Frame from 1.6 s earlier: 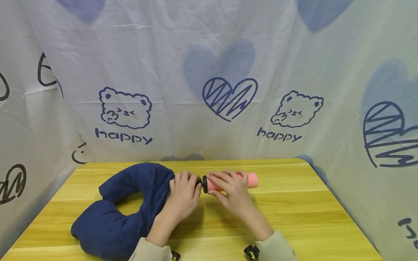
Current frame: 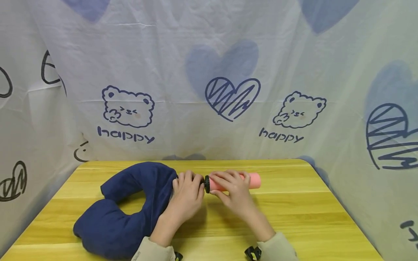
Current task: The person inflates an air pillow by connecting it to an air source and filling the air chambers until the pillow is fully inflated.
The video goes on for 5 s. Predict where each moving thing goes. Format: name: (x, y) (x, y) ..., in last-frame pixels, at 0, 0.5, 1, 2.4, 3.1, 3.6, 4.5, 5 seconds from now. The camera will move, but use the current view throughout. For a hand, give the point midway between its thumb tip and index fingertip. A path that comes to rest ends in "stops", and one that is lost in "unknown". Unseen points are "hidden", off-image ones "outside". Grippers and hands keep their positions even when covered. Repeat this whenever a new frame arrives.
navy blue U-shaped inflatable pillow: (152, 203) (150, 203) (139, 201) (150, 203) (135, 202) (150, 203) (149, 202) (136, 201)
pink hand pump with black nozzle: (216, 183) (219, 181) (231, 175) (219, 181) (234, 173) (218, 182) (221, 180) (232, 173)
left hand: (203, 182) (200, 180) (189, 175) (201, 180) (186, 175) (202, 180) (198, 179) (187, 175)
right hand: (208, 181) (212, 179) (225, 173) (213, 179) (228, 172) (211, 180) (215, 178) (227, 172)

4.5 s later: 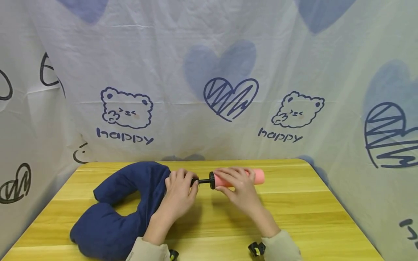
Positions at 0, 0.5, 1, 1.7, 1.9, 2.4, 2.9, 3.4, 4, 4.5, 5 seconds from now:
navy blue U-shaped inflatable pillow: (148, 202) (135, 202) (146, 203) (151, 203) (150, 203) (140, 201) (144, 203) (151, 203) (149, 203) (139, 202) (146, 202)
pink hand pump with black nozzle: (220, 180) (231, 173) (220, 180) (216, 183) (218, 181) (228, 175) (224, 178) (215, 183) (218, 181) (228, 175) (220, 180)
left hand: (197, 179) (186, 175) (197, 179) (203, 181) (201, 180) (191, 176) (194, 178) (202, 181) (200, 180) (190, 176) (196, 178)
right hand: (213, 178) (225, 172) (213, 179) (209, 181) (212, 179) (222, 174) (218, 176) (207, 181) (211, 179) (222, 174) (214, 178)

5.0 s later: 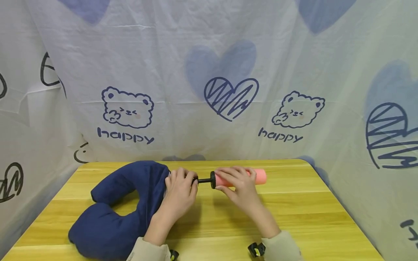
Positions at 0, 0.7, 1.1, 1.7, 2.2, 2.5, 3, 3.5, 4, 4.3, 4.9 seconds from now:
navy blue U-shaped inflatable pillow: (146, 202) (151, 200) (147, 200) (141, 200) (151, 201) (150, 200) (146, 199) (136, 200) (145, 200) (149, 200) (150, 200)
pink hand pump with black nozzle: (221, 179) (216, 180) (222, 177) (225, 177) (215, 183) (215, 182) (220, 178) (233, 175) (226, 178) (219, 181) (215, 182)
left hand: (197, 178) (202, 179) (197, 177) (193, 176) (202, 181) (202, 179) (197, 177) (187, 176) (195, 177) (200, 179) (202, 180)
right hand: (214, 177) (209, 179) (216, 176) (220, 175) (207, 181) (208, 180) (214, 176) (227, 173) (219, 176) (211, 179) (208, 180)

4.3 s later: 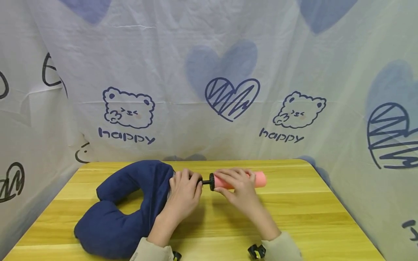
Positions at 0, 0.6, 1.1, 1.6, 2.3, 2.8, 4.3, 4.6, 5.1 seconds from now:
navy blue U-shaped inflatable pillow: (150, 201) (152, 201) (148, 200) (139, 200) (148, 200) (152, 201) (145, 200) (151, 200) (153, 201)
pink hand pump with black nozzle: (220, 181) (217, 183) (223, 179) (233, 175) (221, 181) (215, 184) (224, 180) (219, 183) (216, 183)
left hand: (201, 179) (203, 180) (198, 178) (190, 176) (198, 179) (203, 181) (196, 178) (202, 180) (203, 180)
right hand: (213, 179) (210, 180) (216, 177) (227, 173) (214, 178) (208, 181) (217, 178) (211, 180) (209, 180)

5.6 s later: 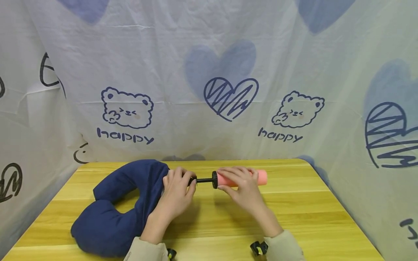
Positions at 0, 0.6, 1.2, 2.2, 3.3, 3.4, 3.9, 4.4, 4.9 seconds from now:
navy blue U-shaped inflatable pillow: (146, 200) (136, 200) (150, 202) (146, 200) (140, 201) (144, 201) (153, 202) (154, 202) (158, 203)
pink hand pump with black nozzle: (222, 179) (232, 175) (217, 183) (224, 179) (227, 178) (224, 180) (216, 185) (217, 187) (222, 191)
left hand: (196, 178) (186, 175) (201, 180) (196, 178) (192, 177) (195, 178) (202, 181) (205, 183) (209, 186)
right hand: (216, 177) (226, 174) (210, 180) (218, 177) (221, 176) (217, 178) (209, 181) (208, 184) (209, 186)

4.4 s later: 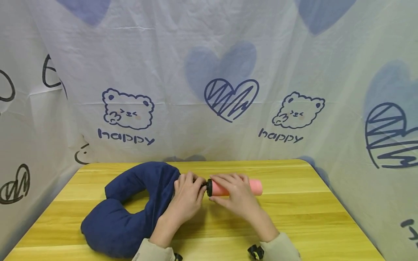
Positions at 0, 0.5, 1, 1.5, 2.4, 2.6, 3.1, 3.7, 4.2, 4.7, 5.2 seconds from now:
pink hand pump with black nozzle: (217, 188) (222, 192) (223, 192) (226, 193) (227, 192) (226, 192) (226, 192) (228, 184) (228, 180) (243, 168) (246, 166)
left hand: (205, 183) (209, 186) (197, 182) (189, 181) (182, 180) (180, 181) (180, 184) (182, 186) (184, 188) (179, 185) (181, 184)
right hand: (209, 184) (210, 187) (209, 187) (213, 188) (214, 187) (214, 188) (214, 188) (216, 181) (216, 181) (229, 167) (233, 165)

